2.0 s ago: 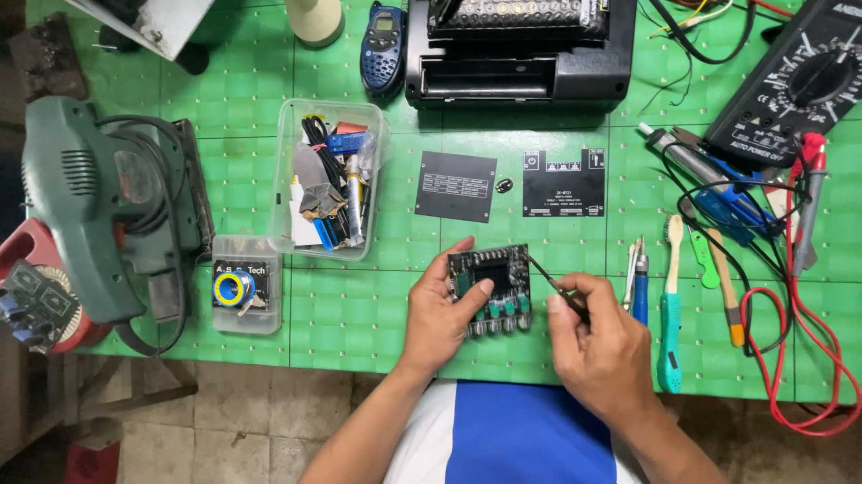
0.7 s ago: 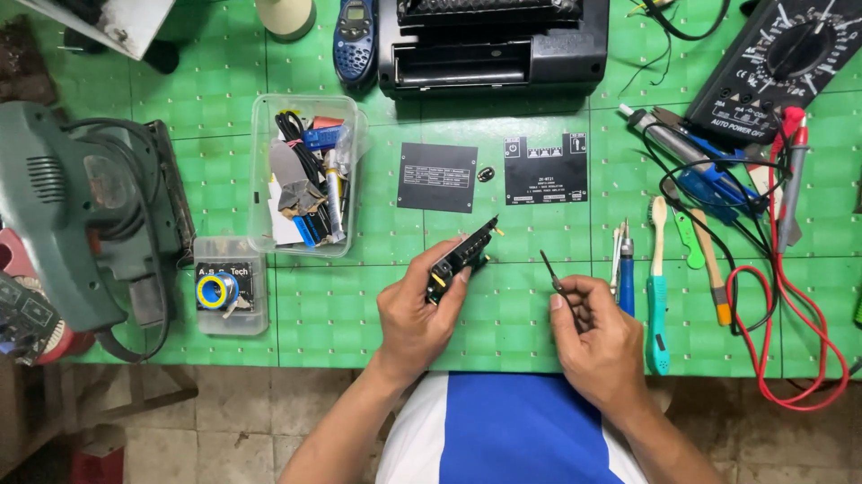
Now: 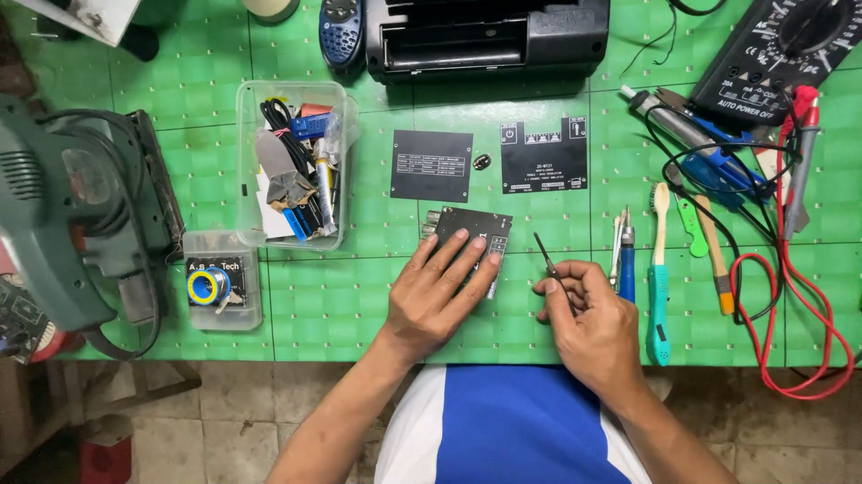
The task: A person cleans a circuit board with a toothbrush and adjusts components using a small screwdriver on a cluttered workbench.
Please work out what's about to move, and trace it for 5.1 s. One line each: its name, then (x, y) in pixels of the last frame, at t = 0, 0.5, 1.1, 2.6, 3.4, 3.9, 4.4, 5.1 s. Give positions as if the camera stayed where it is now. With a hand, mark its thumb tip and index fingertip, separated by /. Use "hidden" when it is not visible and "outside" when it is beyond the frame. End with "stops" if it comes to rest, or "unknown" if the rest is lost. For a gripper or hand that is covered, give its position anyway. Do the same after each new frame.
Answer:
black circuit board with knobs: (469, 245) (463, 235) (475, 275) (493, 306) (497, 314) stops
black precision screwdriver: (552, 270) (550, 271) (543, 278) (531, 279) (521, 285) (521, 285) (518, 280) (515, 276)
left hand: (489, 280)/(503, 258) (449, 255)/(471, 236) (471, 270)/(444, 216) (501, 303)/(495, 266) (506, 305)/(500, 271) (507, 312)/(503, 280) (501, 304)/(501, 276) (496, 296)/(501, 284)
right hand: (555, 283)/(552, 274) (554, 285)/(550, 275) (520, 283)/(526, 267) (512, 283)/(511, 279) (510, 288)/(509, 284) (511, 292)/(509, 288) (510, 291)/(508, 287) (505, 291)/(503, 284)

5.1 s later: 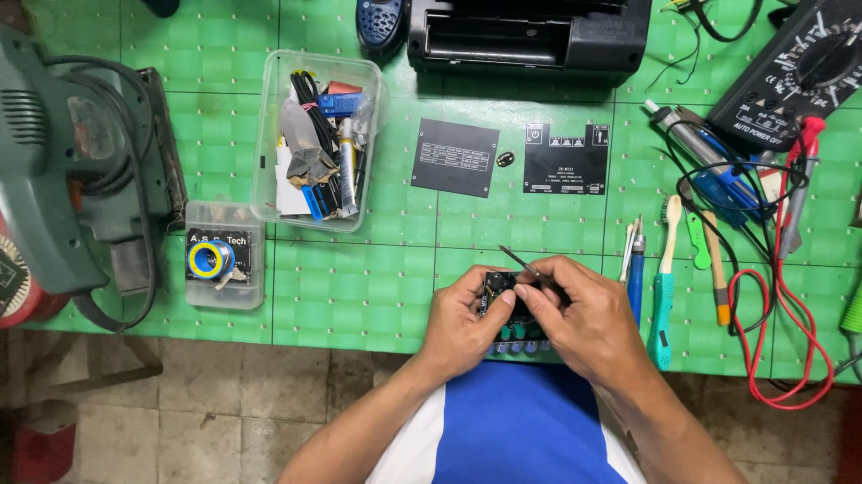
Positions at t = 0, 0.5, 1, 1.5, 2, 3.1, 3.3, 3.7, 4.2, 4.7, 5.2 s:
black precision screwdriver: (535, 273) (533, 271) (537, 271) (567, 257) (552, 228) (558, 295) (550, 293) (531, 290) hidden hidden hidden
left hand: (512, 292)/(516, 281) (509, 287)/(516, 277) (509, 287)/(516, 273) (511, 290)/(514, 270) (490, 293)/(495, 273) (500, 287)/(497, 282) (499, 288)/(498, 280) (499, 287)/(497, 279) (496, 288)/(492, 288) (496, 287)/(485, 296) (496, 288)/(493, 289)
right hand: (523, 287)/(522, 280) (522, 283)/(521, 279) (523, 282)/(522, 278) (547, 276)/(547, 268) (541, 246)/(542, 235) (555, 294)/(561, 296) (544, 295)/(557, 297) (531, 291)/(559, 305) (519, 274)/(557, 304) (557, 291)/(558, 302) (520, 290)/(566, 300)

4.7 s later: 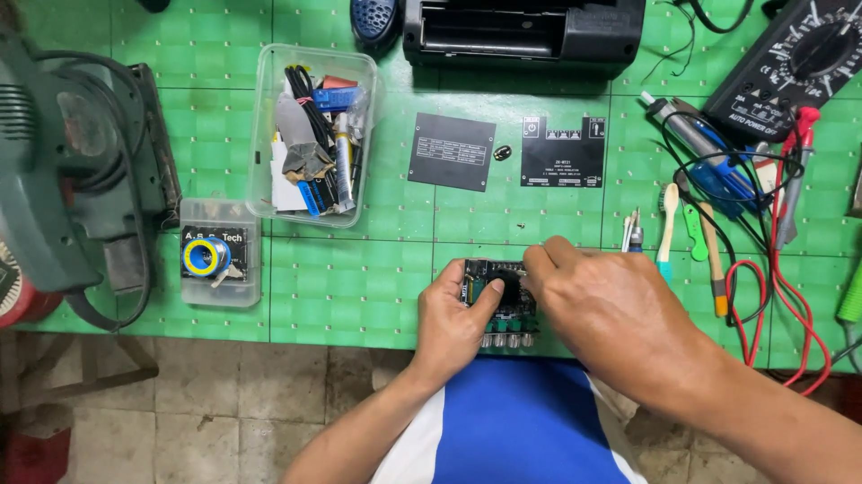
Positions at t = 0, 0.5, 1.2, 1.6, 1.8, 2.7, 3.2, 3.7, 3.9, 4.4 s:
black precision screwdriver: hidden hidden hidden hidden hidden hidden hidden (543, 239) (535, 253) (559, 266)
left hand: (497, 279)/(486, 289) (497, 280)/(494, 281) (498, 280)/(491, 285) (498, 280)/(495, 278) (498, 280)/(491, 283) (498, 280)/(496, 273) (499, 279)/(495, 278) (502, 285)/(501, 274) (503, 292)/(503, 271) (501, 285)/(498, 262)
right hand: (559, 282)/(560, 293) (521, 282)/(568, 290) (523, 283)/(564, 295) (528, 281)/(563, 302) (578, 289)/(560, 290) (535, 289)/(560, 300) (582, 287)/(560, 290) (557, 259)/(543, 222) (546, 263)/(530, 252) (564, 283)/(553, 259)

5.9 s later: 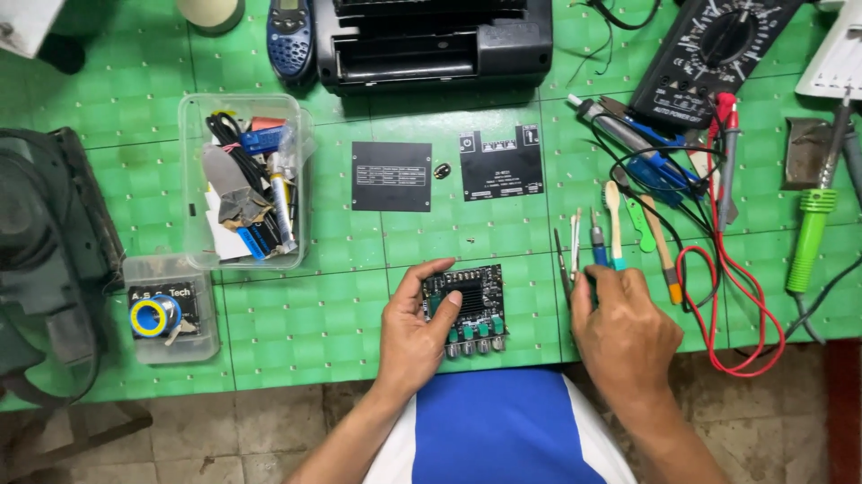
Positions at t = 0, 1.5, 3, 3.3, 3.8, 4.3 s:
short thin metal screwdriver: hidden (579, 263) (466, 299) (464, 297) (474, 283) (540, 268)
left hand: (457, 293)/(452, 262) (455, 293)/(454, 267) (455, 291)/(456, 268) (454, 291)/(456, 267) (456, 288)/(456, 250) (451, 296)/(436, 247)
right hand: (580, 278)/(591, 270) (598, 283)/(596, 272) (480, 306)/(484, 297) (481, 304)/(484, 294) (489, 290)/(492, 281) (555, 275)/(555, 270)

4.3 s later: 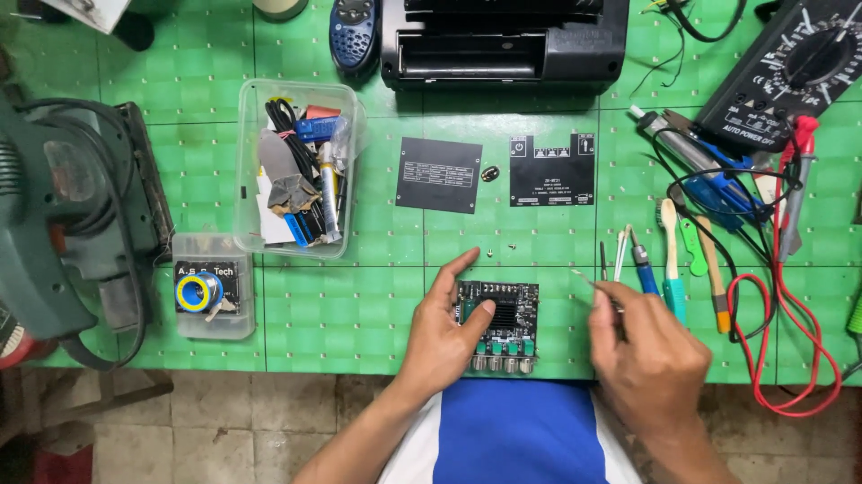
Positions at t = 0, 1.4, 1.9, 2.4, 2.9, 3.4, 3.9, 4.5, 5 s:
black precision screwdriver: (603, 266) (603, 266) (603, 266) (603, 266) (602, 293) (593, 329) (550, 326) hidden hidden
short thin metal screwdriver: (594, 286) (622, 308) (630, 297) (630, 297) (630, 297) (630, 297) hidden hidden hidden
left hand: (490, 303)/(478, 252) (493, 303)/(485, 252) (493, 302)/(501, 280) stops
right hand: (601, 293)/(602, 287) (613, 300)/(611, 293) (654, 314)/(655, 306) (634, 308)/(642, 303) (606, 313)/(619, 322) (600, 321)/(603, 322) (549, 307)/(574, 319) (537, 302)/(574, 323) (540, 301)/(562, 316)

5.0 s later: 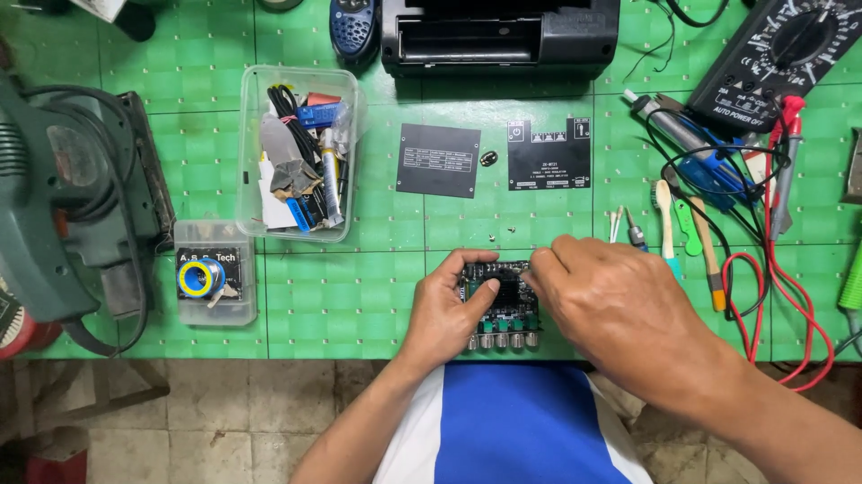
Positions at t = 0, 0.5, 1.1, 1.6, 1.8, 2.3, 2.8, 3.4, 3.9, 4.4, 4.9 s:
black precision screwdriver: hidden hidden hidden hidden hidden hidden hidden hidden (528, 256) (599, 233) (572, 286)
left hand: (495, 280)/(497, 259) (494, 280)/(496, 259) (495, 281)/(496, 260) (494, 280)/(497, 259) (495, 281)/(497, 259) (494, 281)/(499, 258) (494, 281)/(502, 260) (494, 281)/(502, 255) (494, 280)/(491, 231) (494, 279)/(486, 238) (495, 279)/(496, 250)
right hand: (540, 276)/(562, 290) (531, 271)/(560, 284) (543, 279)/(564, 287) (517, 285)/(565, 292) (565, 288)/(557, 287) (525, 279)/(567, 295) (544, 269)/(571, 290) (549, 265)/(561, 289) (540, 255)/(559, 267) (612, 250)/(633, 253) (560, 286)/(592, 301)

